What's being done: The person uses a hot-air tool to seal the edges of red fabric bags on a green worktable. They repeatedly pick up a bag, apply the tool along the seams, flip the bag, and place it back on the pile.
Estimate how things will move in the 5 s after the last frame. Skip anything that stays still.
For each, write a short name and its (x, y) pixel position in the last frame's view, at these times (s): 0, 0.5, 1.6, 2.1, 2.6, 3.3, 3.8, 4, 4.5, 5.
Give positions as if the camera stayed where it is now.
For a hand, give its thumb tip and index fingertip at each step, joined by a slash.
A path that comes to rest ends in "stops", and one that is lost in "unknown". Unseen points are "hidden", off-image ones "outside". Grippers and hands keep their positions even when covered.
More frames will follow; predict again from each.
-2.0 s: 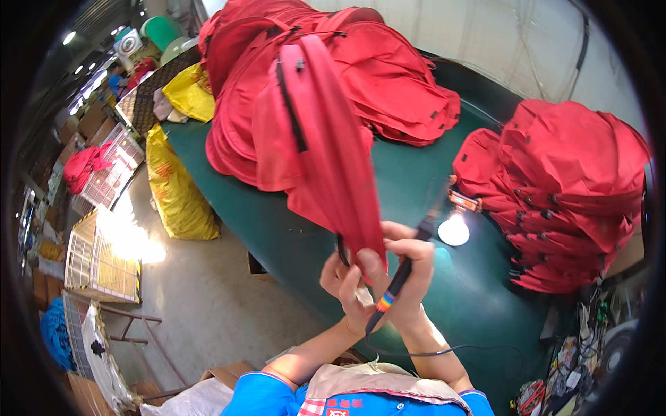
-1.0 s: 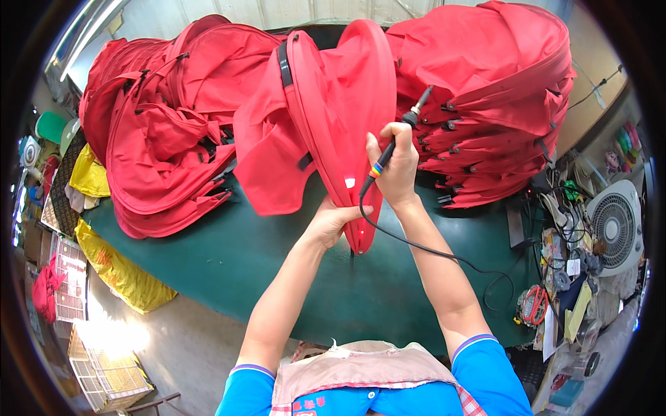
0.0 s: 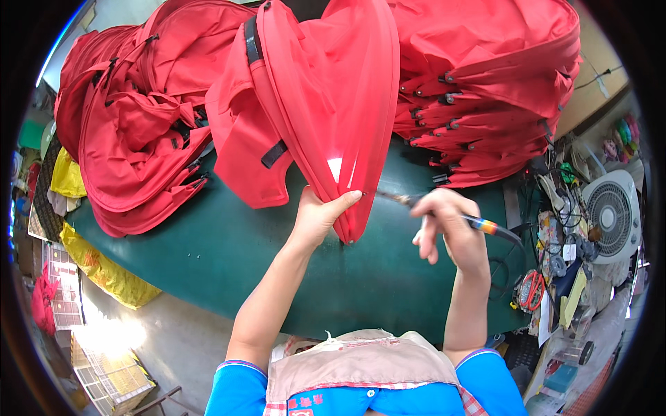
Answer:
black soldering iron with rainbow band: (442, 211) (405, 223) (419, 236) (367, 26) (420, 37) (417, 221) (372, 259) (400, 231) (434, 157) (379, 253)
red fabric canopy: (312, 109) (326, 122) (331, 120) (302, 164) (287, 89) (317, 111) (323, 108) (320, 110) (320, 112) (344, 104)
left hand: (359, 191)/(353, 178) (318, 203)/(307, 180) (360, 190)/(337, 165) (232, 285)/(213, 238) (247, 153)/(273, 127) (330, 195)/(318, 170) (338, 193)/(331, 177) (336, 195)/(330, 178) (301, 190)/(297, 177) (333, 166)/(331, 161)
right hand: (440, 195)/(416, 203) (383, 201)/(401, 187) (396, 224)/(386, 226) (347, 31)/(336, 11) (367, 35)/(387, 6) (387, 220)/(392, 195) (352, 241)/(344, 229) (375, 225)/(365, 233) (402, 153)/(413, 142) (361, 234)/(353, 221)

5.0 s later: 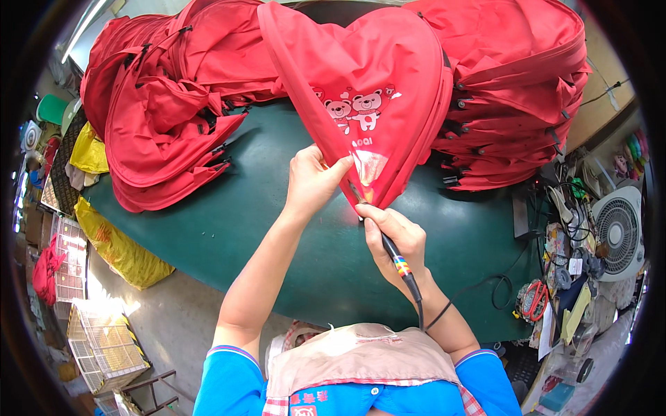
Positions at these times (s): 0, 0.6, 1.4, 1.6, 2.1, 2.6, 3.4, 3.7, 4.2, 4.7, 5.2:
black soldering iron with rainbow band: (385, 239) (506, 218) (519, 238) (514, 227) (472, 196) (432, 189) (377, 180) (495, 199) (391, 127) (405, 242) (449, 184)
red fabric canopy: (362, 104) (371, 101) (456, 16) (457, 56) (445, 46) stops
red fabric canopy: hidden hidden hidden hidden (161, 112) (157, 118) (320, 101) (341, 67) (299, 105) (302, 114) (294, 110)
left hand: (348, 158)/(346, 154) (338, 152)/(329, 134) (475, 29)/(469, 40) (486, 72)/(483, 78) (234, 114)/(223, 113) (213, 116)/(221, 116) (324, 215)/(311, 193) (277, 156)/(256, 137) (357, 189)/(351, 166) (353, 178)/(346, 162) (353, 188)/(345, 169)
right hand: (369, 220)/(362, 207) (511, 204)/(484, 192) (525, 227)/(505, 218) (522, 221)/(504, 212) (488, 189)/(465, 186) (445, 177)/(423, 173) (326, 180)/(357, 173) (436, 143)/(478, 171) (362, 127)/(385, 124) (388, 225)/(384, 210) (428, 174)/(416, 173)

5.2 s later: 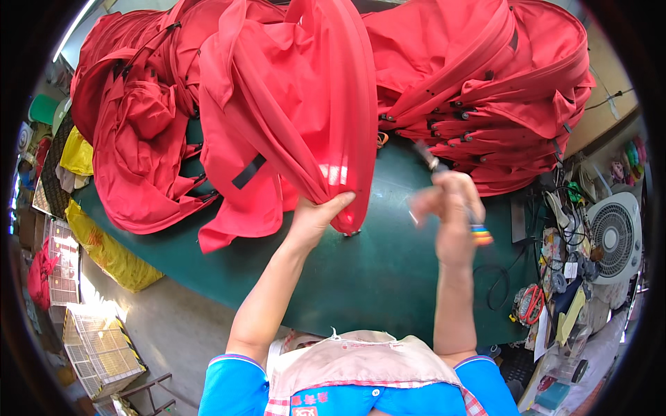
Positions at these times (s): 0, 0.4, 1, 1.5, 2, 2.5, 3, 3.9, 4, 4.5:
black soldering iron with rainbow band: (454, 196) (388, 215) (426, 254) (392, 256) (316, 27) outside (358, 84) (369, 268) (375, 267) (384, 244)
red fabric canopy: (291, 114) (305, 121) (314, 136) (315, 141) (284, 189) (221, 112) (300, 113) (305, 127) (301, 130) (300, 133)
left hand: (352, 196)/(344, 175) (274, 197)/(274, 178) (331, 184)/(311, 162) (346, 188)/(331, 171) (299, 322)/(293, 244) (289, 180)/(291, 153) (340, 205)/(323, 171) (328, 202)/(326, 191) (331, 205)/(328, 194) (339, 214)/(335, 200)
right hand: (434, 185)/(420, 182) (363, 205)/(379, 194) (409, 248)/(406, 228) (369, 227)/(355, 222) (300, 50)/(294, 23) unknown

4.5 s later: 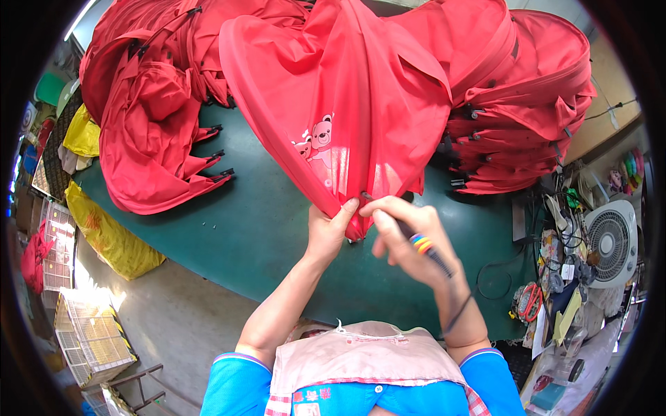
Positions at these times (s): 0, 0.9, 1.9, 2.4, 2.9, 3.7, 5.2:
black soldering iron with rainbow band: (404, 228) (386, 257) (530, 211) (544, 222) (499, 195) (377, 201) (426, 231)
red fabric canopy: (338, 112) (366, 105) (395, 86) (489, 62) (499, 52) stops
red fabric canopy: hidden hidden (151, 130) (151, 130) (148, 147) (255, 100) (364, 96)
left hand: (356, 200)/(352, 188) (337, 168)/(336, 152) (391, 149)/(389, 124) (497, 86)/(499, 75) (209, 181)/(217, 179) (364, 228)/(349, 208) (385, 185)/(375, 165)
right hand: (386, 216)/(374, 216) (367, 242)/(362, 222) (543, 206)/(519, 188) (558, 222)/(538, 206) (523, 196)/(498, 185) (311, 226)/(351, 209) (416, 202)/(407, 198)

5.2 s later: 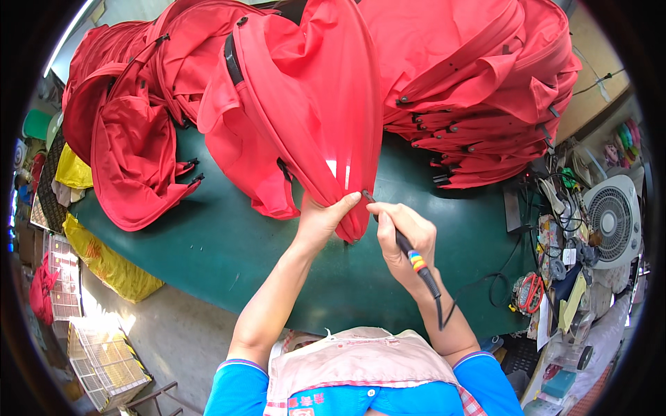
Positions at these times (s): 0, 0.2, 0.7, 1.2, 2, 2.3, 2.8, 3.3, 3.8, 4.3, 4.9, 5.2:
black soldering iron with rainbow band: (400, 239) (447, 208) (395, 219) (398, 271) (372, 45) outside (387, 57) (419, 133) (363, 279) (366, 250) (434, 185) (375, 280)
red fabric canopy: (302, 114) (292, 118) (320, 135) (328, 132) (221, 222) (241, 152) (245, 138) (269, 136) (286, 146) (270, 154) (301, 143) (339, 149)
left hand: (357, 194)/(345, 174) (356, 200)/(343, 177) (314, 207)/(298, 180) (342, 190)/(327, 159) (330, 273)/(318, 219) (183, 238)/(165, 227) (260, 190)/(280, 167) (316, 204)/(302, 175) (314, 200)/(311, 190) (319, 204)/(318, 196) (300, 191)/(298, 178) (330, 178)/(326, 167)
right hand: (385, 211)/(377, 207) (423, 198)/(411, 208) (367, 204)/(390, 191) (381, 259)/(377, 241) (343, 62)/(340, 39) outside (351, 57)/(362, 29) (393, 138)/(401, 124) (345, 258)/(330, 244) (343, 241)/(335, 238) (400, 175)/(412, 159) (358, 260)/(345, 247)

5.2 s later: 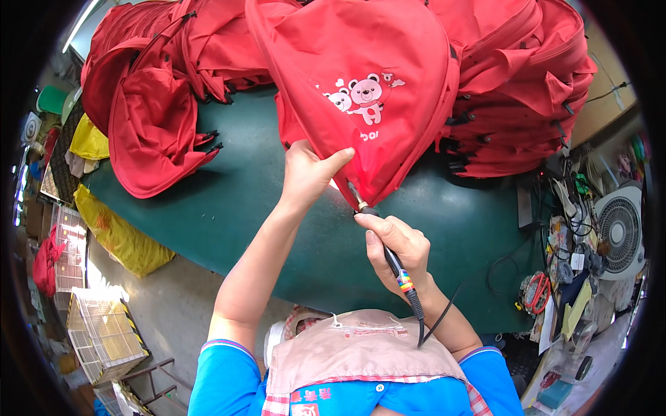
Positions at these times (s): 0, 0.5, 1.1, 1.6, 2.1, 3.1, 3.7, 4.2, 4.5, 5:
black soldering iron with rainbow band: (387, 252) (384, 243) (487, 204) (550, 209) (559, 206) (306, 183) (510, 178) (418, 100) (426, 115) (405, 238)
red fabric canopy: (364, 99) (362, 94) (363, 88) (473, 17) (480, 27) (483, 32) stops
red fabric canopy: (154, 130) (154, 130) (154, 130) (154, 130) (154, 130) (210, 140) (274, 87) (319, 87) (330, 93) (329, 92)
left hand: (349, 149)/(346, 140) (350, 153)/(344, 152) (337, 151)/(323, 131) outside (532, 66)/(524, 53) (330, 212)/(312, 212) (270, 199)/(224, 178) (324, 152)/(323, 132) (367, 177)/(359, 155) (363, 168)/(353, 153)
right hand: (372, 230)/(360, 214) (365, 221)/(357, 208) (475, 187)/(446, 182) (556, 203)/(539, 182) (576, 218)/(562, 196) (256, 202)/(281, 180) (452, 132)/(497, 156) (386, 90)/(403, 93) (399, 105)/(413, 103) (388, 217)/(384, 202)

